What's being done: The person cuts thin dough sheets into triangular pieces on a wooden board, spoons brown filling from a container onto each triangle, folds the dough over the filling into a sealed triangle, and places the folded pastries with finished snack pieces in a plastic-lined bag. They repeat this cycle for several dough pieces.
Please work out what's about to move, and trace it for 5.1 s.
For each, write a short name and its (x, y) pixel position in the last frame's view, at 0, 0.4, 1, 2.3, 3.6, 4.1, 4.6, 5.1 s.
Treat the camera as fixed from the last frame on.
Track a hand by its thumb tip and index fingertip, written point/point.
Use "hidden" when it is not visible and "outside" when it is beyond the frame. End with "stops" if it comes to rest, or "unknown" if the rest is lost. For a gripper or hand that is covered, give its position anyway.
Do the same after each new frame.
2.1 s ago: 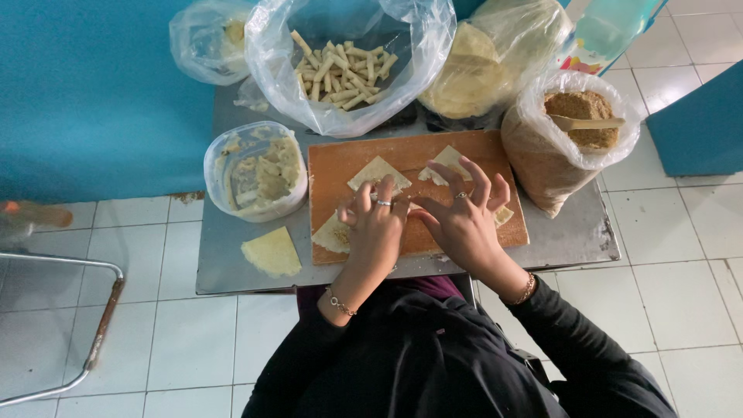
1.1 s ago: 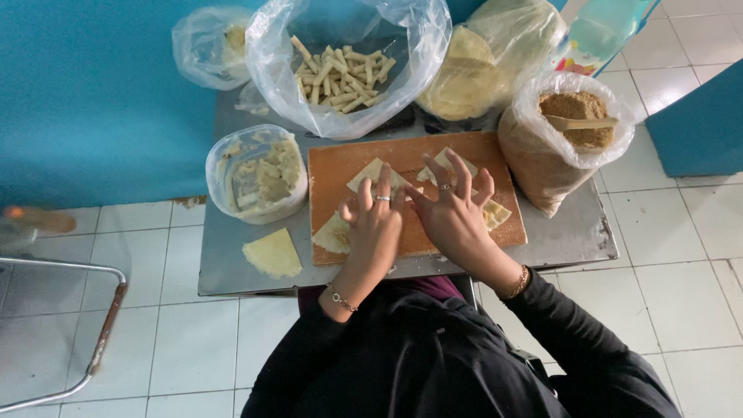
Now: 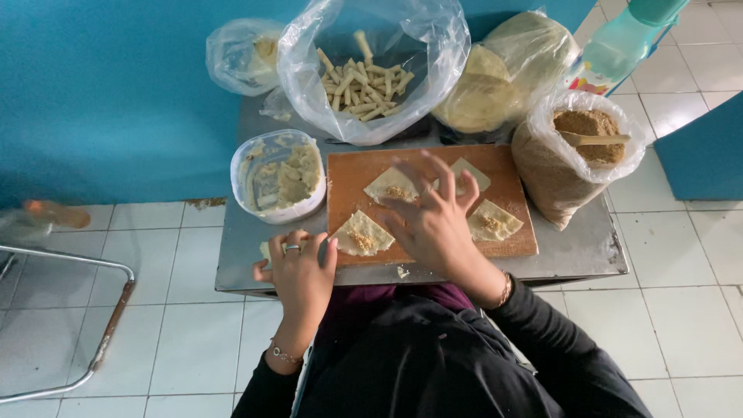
triangular dough wrapper with filling: (362, 236) (363, 234) (361, 228) (359, 225) (360, 221) stops
left hand: (331, 241)/(323, 238) (336, 242)/(333, 244) (354, 238)/(354, 229) (352, 261)/(357, 242) (358, 244)/(353, 237) (348, 245)/(352, 232) (357, 237)/(354, 235) (354, 240)/(353, 232)
right hand: (386, 219)/(388, 201) (387, 251)/(393, 238) (375, 246)/(376, 221) (374, 244)/(367, 222) (370, 253)/(365, 237) (368, 242)/(366, 236) (362, 242)/(363, 231) (371, 241)/(365, 232)

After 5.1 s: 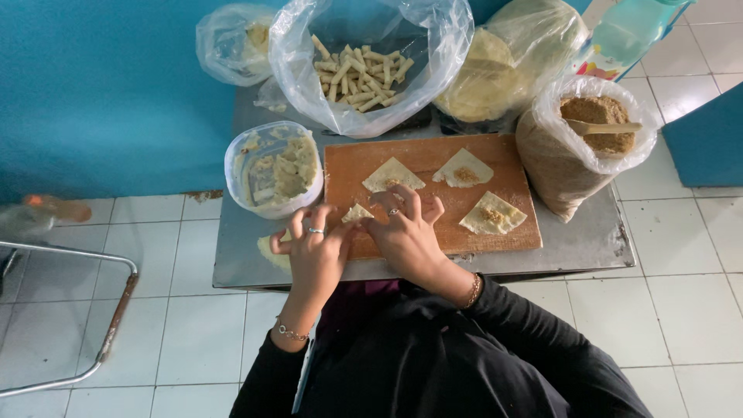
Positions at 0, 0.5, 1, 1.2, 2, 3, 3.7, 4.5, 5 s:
triangular dough wrapper with filling: (356, 215) (354, 214) (355, 209) (358, 207) (352, 200) hidden hidden hidden hidden
left hand: (354, 233)/(353, 225) (347, 228)/(352, 220) (350, 227)/(351, 207) (349, 224)/(351, 204) (331, 229)/(349, 190) (463, 235)/(453, 224) (471, 224)/(472, 212) (490, 224)/(496, 202) (477, 233)/(495, 211)
right hand: (372, 234)/(365, 225) (369, 229)/(364, 219) (371, 225)/(359, 203) (372, 227)/(359, 205) (368, 205)/(359, 196) (523, 198)/(527, 178) (507, 226)/(518, 211) (512, 224)/(531, 194) (503, 223)/(534, 187)

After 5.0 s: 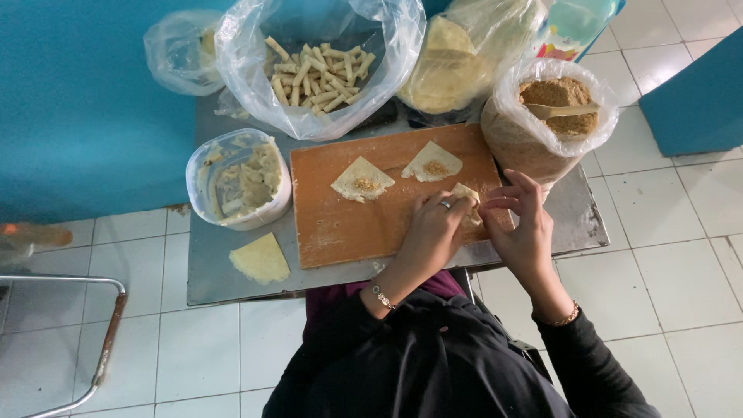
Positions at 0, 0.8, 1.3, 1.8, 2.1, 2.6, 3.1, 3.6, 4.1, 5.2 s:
left hand: (458, 223)/(474, 200) (452, 224)/(463, 215) (472, 225)/(464, 211) (468, 218)/(460, 209) (470, 222)/(463, 209) (468, 214)/(462, 209) (464, 209)/(464, 200) (468, 214)/(464, 209) stops
right hand: (483, 210)/(510, 172) (483, 230)/(493, 165) (483, 214)/(479, 185) (481, 219)/(481, 183) (487, 210)/(478, 174) (481, 212)/(474, 172) (465, 211)/(472, 170) (487, 204)/(504, 169) (504, 226)/(483, 206) (481, 220)/(480, 209)

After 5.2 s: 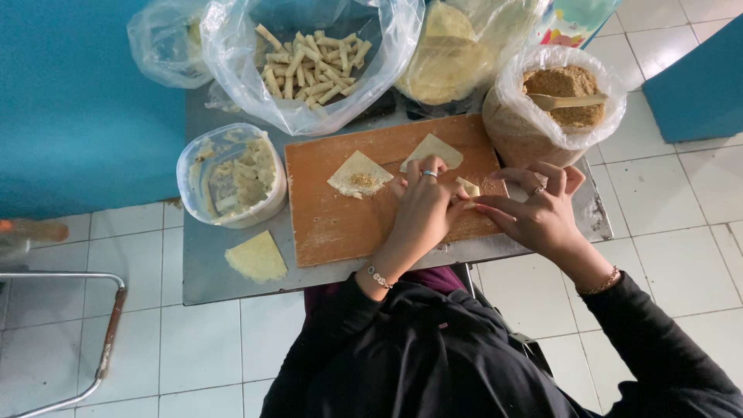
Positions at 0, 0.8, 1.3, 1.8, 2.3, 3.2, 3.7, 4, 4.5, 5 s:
left hand: (468, 205)/(464, 199) (464, 204)/(462, 198) (459, 211)/(464, 203) (451, 208)/(462, 201) (467, 201)/(450, 199) (442, 215)/(451, 201) (455, 200)/(452, 197) (448, 204)/(454, 192) (445, 207)/(448, 191) (436, 200)/(445, 176)
right hand: (482, 212)/(481, 201) (484, 214)/(488, 201) (482, 205)/(482, 197) (480, 203)/(483, 195) (474, 203)/(479, 185) (475, 206)/(471, 195) (469, 207)/(465, 193) (469, 203)/(463, 193) (468, 206)/(461, 192) (474, 193)/(456, 178)

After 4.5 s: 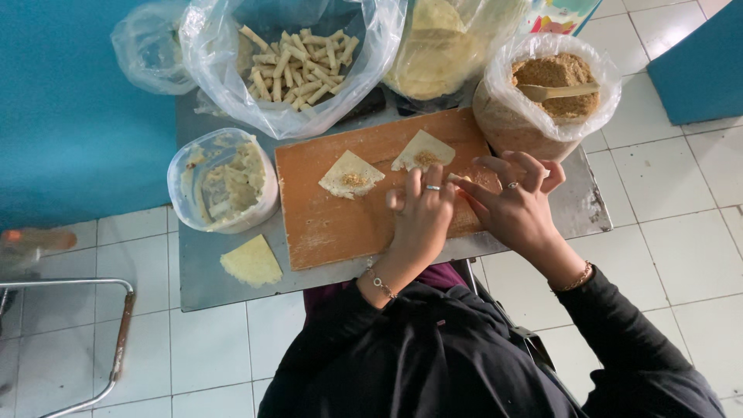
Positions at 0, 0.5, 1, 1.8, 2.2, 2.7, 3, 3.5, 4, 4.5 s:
left hand: (443, 202)/(446, 186) (434, 195)/(443, 171) (396, 192)/(398, 171) (340, 176)/(329, 174) (338, 173)/(335, 170) (347, 170)/(349, 154) (361, 167)/(364, 153) (356, 175)/(362, 161) (358, 181)/(364, 169) (363, 182)/(363, 174)
right hand: (466, 200)/(458, 186) (472, 187)/(453, 172) (455, 180)/(457, 169) (383, 164)/(391, 150) (387, 175)/(392, 164) (388, 166)/(389, 148) (378, 170)/(382, 136) (380, 171)/(371, 134) (376, 193)/(360, 143) (374, 174)/(359, 147)

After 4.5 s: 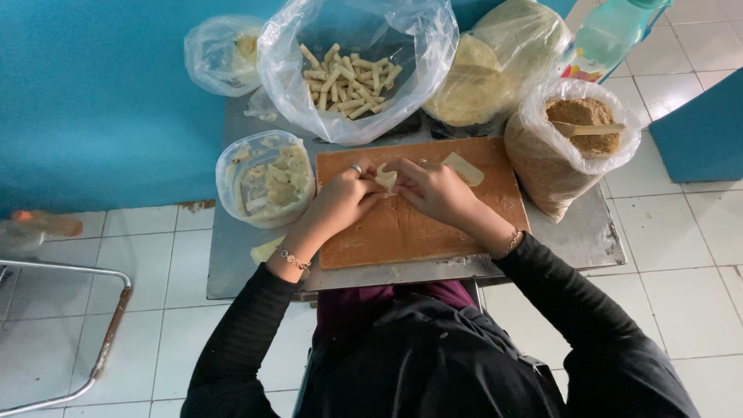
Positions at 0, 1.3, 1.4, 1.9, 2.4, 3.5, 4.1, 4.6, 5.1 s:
triangular dough wrapper with filling: (385, 180) (386, 176) (385, 176) (386, 175) (384, 175) (383, 174) (384, 169) (382, 164) (381, 159)
left hand: (382, 199)/(383, 191) (385, 197)/(379, 189) (386, 195)/(380, 189) (385, 190)/(381, 186) (381, 196)/(380, 189) (379, 186)/(379, 180) (377, 179)/(374, 175) (369, 177)/(373, 162) (366, 179)/(372, 153)
right hand: (396, 191)/(385, 165) (396, 197)/(395, 189) (393, 199)/(392, 187) (395, 194)/(394, 186) (393, 189)/(391, 185) (395, 189)/(389, 179) (396, 183)/(389, 173) (397, 183)/(387, 156) (395, 174)/(386, 151)

